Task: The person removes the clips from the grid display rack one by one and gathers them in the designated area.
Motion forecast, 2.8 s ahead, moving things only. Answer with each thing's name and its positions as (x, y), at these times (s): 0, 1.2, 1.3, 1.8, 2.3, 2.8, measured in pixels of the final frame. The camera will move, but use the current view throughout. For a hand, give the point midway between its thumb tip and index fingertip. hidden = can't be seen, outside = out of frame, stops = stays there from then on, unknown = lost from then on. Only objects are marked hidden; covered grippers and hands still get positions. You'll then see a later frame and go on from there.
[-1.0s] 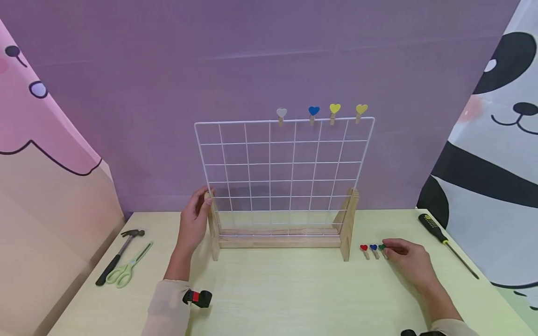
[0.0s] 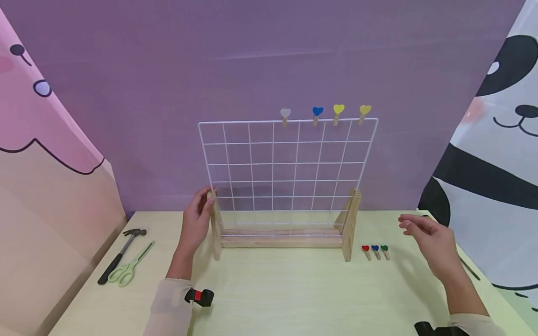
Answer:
right hand: (408, 218) (399, 120) (399, 114) (381, 98) (349, 99) (324, 95)

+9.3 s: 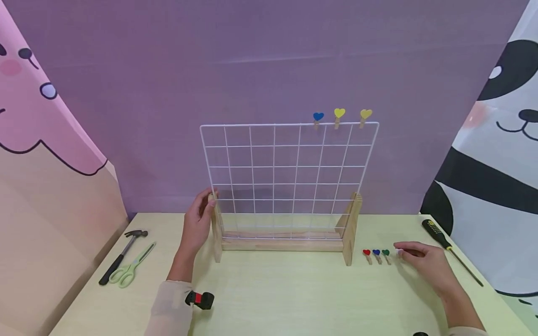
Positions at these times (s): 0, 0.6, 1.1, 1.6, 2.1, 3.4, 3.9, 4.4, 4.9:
right hand: (401, 245) (402, 249) (402, 249) (407, 242) (411, 215) (398, 124) (377, 102) (350, 100) (337, 102)

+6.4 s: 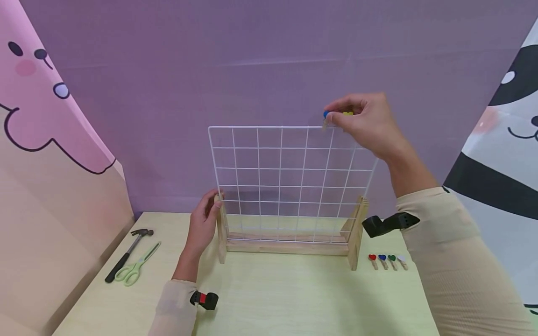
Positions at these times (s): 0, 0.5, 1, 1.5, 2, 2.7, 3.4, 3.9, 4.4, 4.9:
light blue heart clip: (326, 119) (333, 110) (342, 119) (352, 137) (363, 163) (378, 203) (384, 240) (382, 260) (380, 273) (381, 276)
right hand: (334, 117) (341, 109) (349, 119) (358, 136) (371, 162) (385, 200) (389, 234) (387, 253) (383, 266) (383, 270)

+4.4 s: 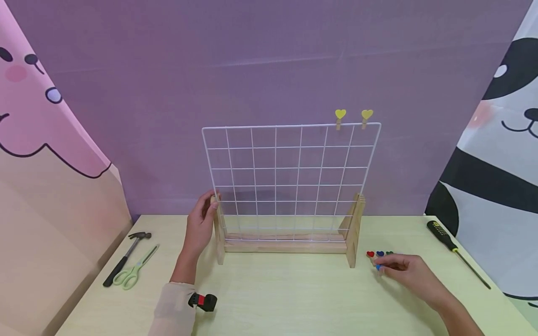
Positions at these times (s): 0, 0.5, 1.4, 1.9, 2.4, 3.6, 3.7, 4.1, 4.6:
right hand: (382, 262) (382, 266) (382, 267) (385, 264) (394, 232) (403, 137) (401, 130) (392, 111) (372, 106)

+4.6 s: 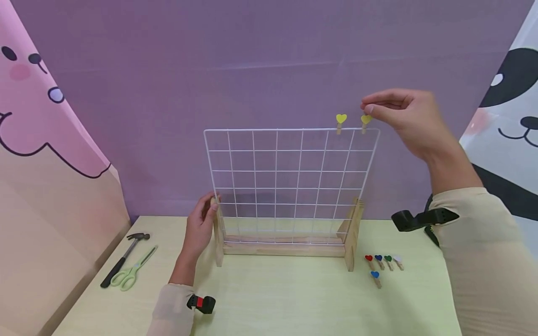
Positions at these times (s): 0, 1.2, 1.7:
right hand: (372, 111) (346, 121) (347, 120)

